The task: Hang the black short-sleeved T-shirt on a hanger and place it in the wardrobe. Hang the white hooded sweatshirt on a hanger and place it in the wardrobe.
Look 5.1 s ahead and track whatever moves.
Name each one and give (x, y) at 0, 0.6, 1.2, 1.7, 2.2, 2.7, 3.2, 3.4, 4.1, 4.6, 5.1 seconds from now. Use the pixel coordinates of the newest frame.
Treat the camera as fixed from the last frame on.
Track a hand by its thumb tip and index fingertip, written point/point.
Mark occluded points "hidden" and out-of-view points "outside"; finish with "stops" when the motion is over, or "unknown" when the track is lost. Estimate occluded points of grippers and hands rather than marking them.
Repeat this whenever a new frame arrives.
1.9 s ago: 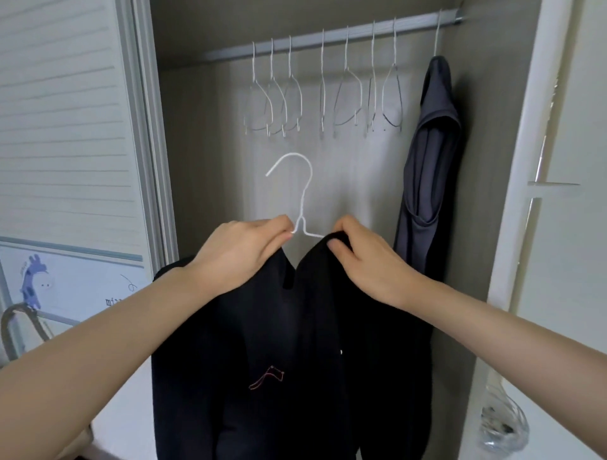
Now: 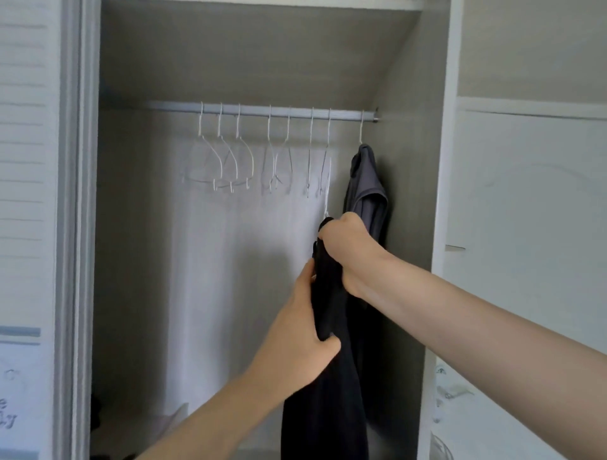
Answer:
black top with small pink and white print: (330, 365) (314, 293) (332, 227) (332, 225) (329, 259) (371, 283) stops
white wire hanger: (327, 207) (348, 140) (343, 118) (335, 142) (332, 146) (332, 146) hidden hidden hidden hidden hidden
left hand: (338, 333)/(322, 252) (301, 295)/(300, 275) (318, 241)/(321, 218) (319, 246)/(319, 221) (308, 276)/(313, 240) (250, 355)/(259, 311) outside unknown
right hand: (324, 234)/(327, 233) (348, 176)/(350, 163) (351, 137)/(348, 137) (347, 157)/(346, 160) (332, 204)/(333, 178) (279, 296)/(277, 269) outside unknown

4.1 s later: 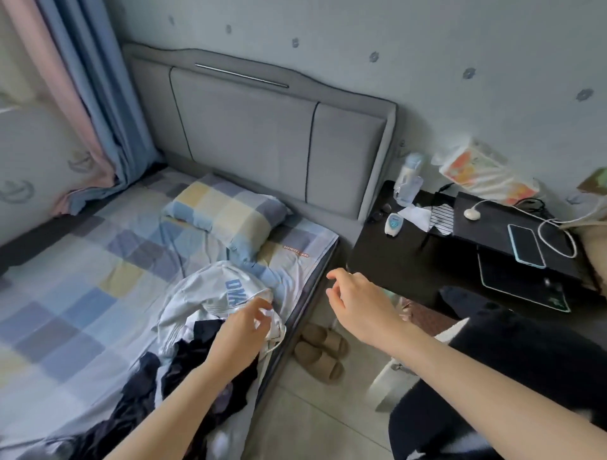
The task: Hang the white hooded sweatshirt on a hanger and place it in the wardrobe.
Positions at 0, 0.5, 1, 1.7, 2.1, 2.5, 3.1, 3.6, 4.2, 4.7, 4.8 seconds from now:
white hooded sweatshirt with blue lettering: (211, 299) (211, 299) (211, 299) (219, 292) (219, 265) (206, 232) (241, 241) (446, 342) hidden hidden hidden
left hand: (267, 316)/(273, 310) (203, 317)/(203, 317) (248, 298)/(244, 294) (220, 269)/(217, 270) (198, 218)/(202, 217) (168, 188)/(165, 192) (176, 209)/(174, 216) (415, 245)/(398, 241) outside outside outside
right hand: (329, 286)/(328, 273) (264, 286)/(269, 288) (262, 296)/(270, 301) (253, 287)/(255, 285) (240, 257)/(255, 274) (243, 203)/(251, 201) (292, 140)/(287, 109) outside unknown

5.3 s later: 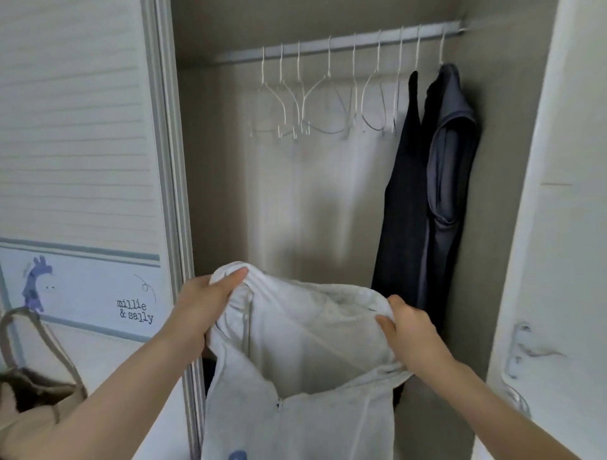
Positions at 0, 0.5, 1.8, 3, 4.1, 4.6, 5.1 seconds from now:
white hooded sweatshirt with blue lettering: (303, 379) (276, 293) (279, 230) (266, 359) (303, 327) (307, 298) (301, 311)
white wire hanger: (397, 93) (397, 93) (389, 78) (369, 250) (338, 262) (379, 221) (359, 224)
left hand: (246, 266)/(242, 280) (271, 200)/(268, 211) (282, 174)/(276, 188) (259, 240)/(254, 248) (301, 202)/(307, 208) (306, 168)/(281, 187) (302, 182)/(297, 194)
right hand: (377, 312)/(387, 316) (372, 168)/(373, 167) (388, 73)/(384, 71) (419, 233)/(414, 242) (377, 280)/(363, 279) (451, 255)/(427, 255) (417, 277)/(419, 265)

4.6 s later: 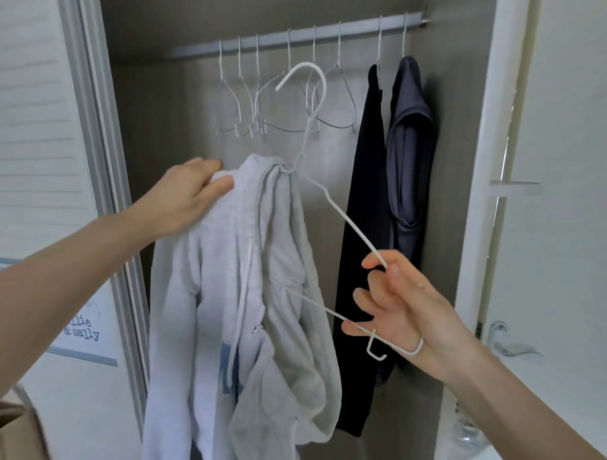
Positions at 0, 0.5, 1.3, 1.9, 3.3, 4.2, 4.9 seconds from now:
white hooded sweatshirt with blue lettering: (242, 318) (235, 333) (242, 372) (275, 386) (273, 385) (266, 342) (292, 264)
white wire hanger: (308, 232) (300, 233) (240, 241) (272, 255) (266, 237) (251, 200) (293, 98)
left hand: (236, 172)/(214, 193) (236, 187)/(230, 201) (170, 241)/(178, 240) (220, 268)/(227, 265) (224, 251)/(214, 265) (213, 222)/(219, 211) (308, 278)/(246, 165)
right hand: (383, 271)/(361, 270) (353, 294)/(355, 280) (371, 331)/(358, 326) (311, 263)/(332, 228) (319, 287)/(317, 280) (310, 217)/(320, 249) (282, 154)/(284, 157)

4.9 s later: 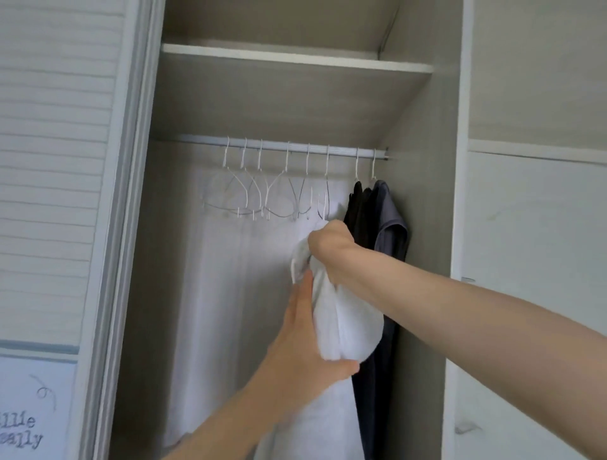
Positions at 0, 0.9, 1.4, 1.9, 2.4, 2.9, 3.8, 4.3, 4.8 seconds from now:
white hooded sweatshirt with blue lettering: (332, 346) (335, 274) (340, 269) (353, 293) (359, 292) (356, 276) (334, 265) (340, 280) (325, 303)
white wire hanger: (327, 211) (345, 157) (338, 174) (349, 188) (359, 192) (356, 182) (335, 170) (334, 180) (334, 180)
white wire hanger: (325, 190) (325, 190) (325, 190) (325, 190) (325, 190) (336, 188) (312, 194) stops
left hand: (358, 360)/(308, 263) (323, 254)/(314, 220) (330, 254)/(325, 225) (361, 260)/(347, 236) (338, 210)/(333, 200) (336, 193)/(338, 205) (321, 219)/(306, 194) (329, 292)/(342, 255) (327, 339)/(328, 319)
right hand: (314, 249)/(315, 252) (329, 183)/(335, 177) (336, 196)/(335, 192) (353, 207)/(357, 208) (369, 211)/(369, 215) (364, 198)/(362, 203) (336, 181)/(337, 181) (330, 215)/(332, 196) (312, 251)/(314, 226)

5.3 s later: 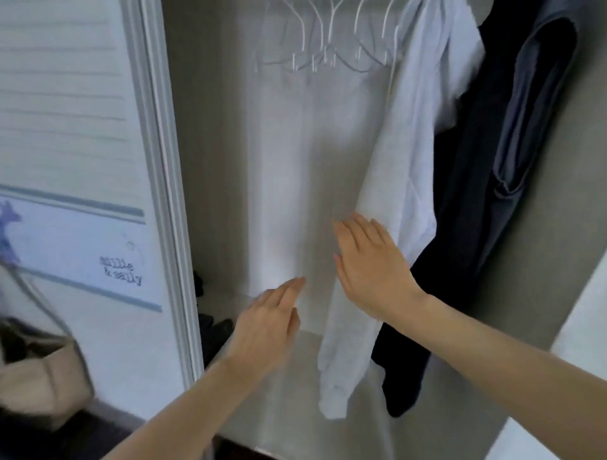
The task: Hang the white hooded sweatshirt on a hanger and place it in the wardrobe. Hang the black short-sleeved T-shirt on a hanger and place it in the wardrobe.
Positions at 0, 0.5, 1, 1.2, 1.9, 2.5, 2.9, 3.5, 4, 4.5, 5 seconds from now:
left hand: (292, 318)/(302, 284) outside unknown
right hand: (341, 254)/(341, 222) outside unknown

